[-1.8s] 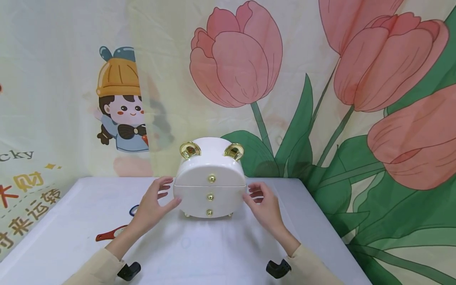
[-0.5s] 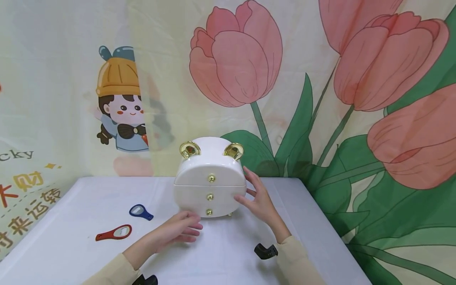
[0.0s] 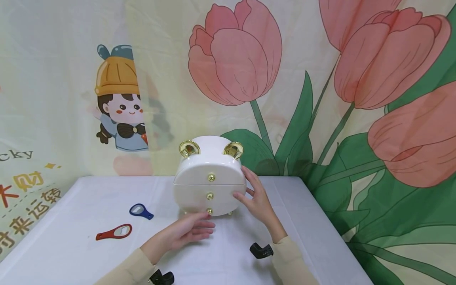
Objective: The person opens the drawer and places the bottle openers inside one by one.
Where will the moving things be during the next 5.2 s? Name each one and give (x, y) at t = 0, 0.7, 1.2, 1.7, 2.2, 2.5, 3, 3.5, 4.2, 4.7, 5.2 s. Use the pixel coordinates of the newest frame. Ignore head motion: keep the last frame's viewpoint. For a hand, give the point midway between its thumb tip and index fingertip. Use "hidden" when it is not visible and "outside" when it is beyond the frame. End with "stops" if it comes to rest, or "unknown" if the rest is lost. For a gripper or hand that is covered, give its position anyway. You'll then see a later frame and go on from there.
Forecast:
white bottom drawer with gold knob: (209, 208) (210, 208) (210, 207) (210, 208) (210, 209) (209, 211) (209, 213) (209, 214) (209, 217) (209, 218) (209, 221)
left hand: (207, 218) (211, 215) (211, 214) (211, 214) (211, 217) (211, 218) (211, 221) (212, 224) (212, 228) (212, 231) (212, 236)

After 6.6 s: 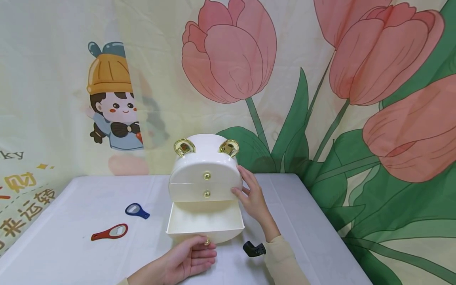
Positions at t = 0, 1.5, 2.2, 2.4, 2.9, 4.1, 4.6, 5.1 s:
left hand: (208, 246) (185, 254) (147, 240) (140, 231) (121, 227) (117, 235) (117, 235) (121, 233)

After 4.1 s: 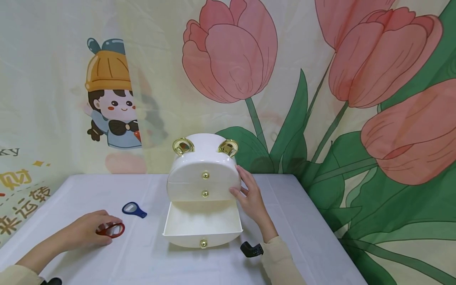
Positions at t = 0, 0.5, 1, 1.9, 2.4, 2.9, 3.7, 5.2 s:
red bottle opener: (108, 230) (109, 231) (114, 229) (150, 209) (174, 209) (194, 211) (207, 217) (211, 222)
left hand: (114, 234) (114, 235) (119, 232) (155, 212) (179, 214) (198, 216) (211, 223) (214, 226)

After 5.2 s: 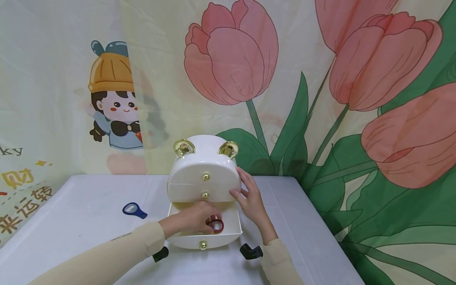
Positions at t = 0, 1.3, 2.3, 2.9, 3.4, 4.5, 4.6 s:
left hand: (214, 228) (182, 209) (144, 204) (139, 212) stops

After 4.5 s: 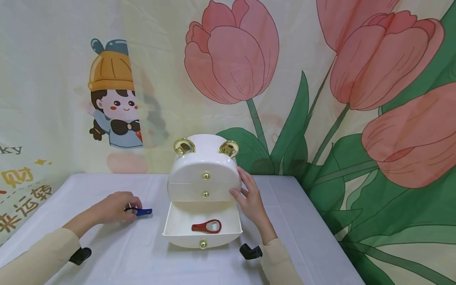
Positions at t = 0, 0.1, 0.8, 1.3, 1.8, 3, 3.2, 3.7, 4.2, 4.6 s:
blue bottle opener: (139, 211) (141, 209) (160, 206) (183, 213) (197, 220) (202, 226) (201, 227) stops
left hand: (137, 216) (139, 213) (161, 211) (182, 216) (195, 223) (198, 229) (198, 229) (194, 219) (188, 220) (184, 232)

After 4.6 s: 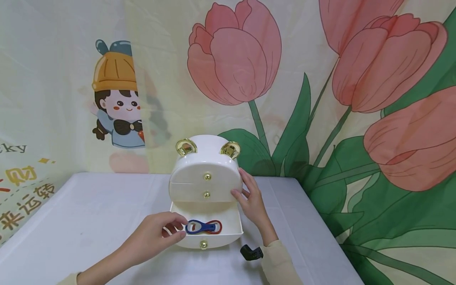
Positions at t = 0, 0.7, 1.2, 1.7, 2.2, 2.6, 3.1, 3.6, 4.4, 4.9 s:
white bottom drawer with gold knob: (204, 228) (204, 228) (203, 228) (205, 225) (204, 221) (205, 219) (205, 216) (204, 214) (205, 210) (205, 208)
left hand: (185, 232) (195, 258) (205, 251) (207, 244) (207, 235) (208, 230) (206, 227) (206, 223) (206, 216) (206, 214)

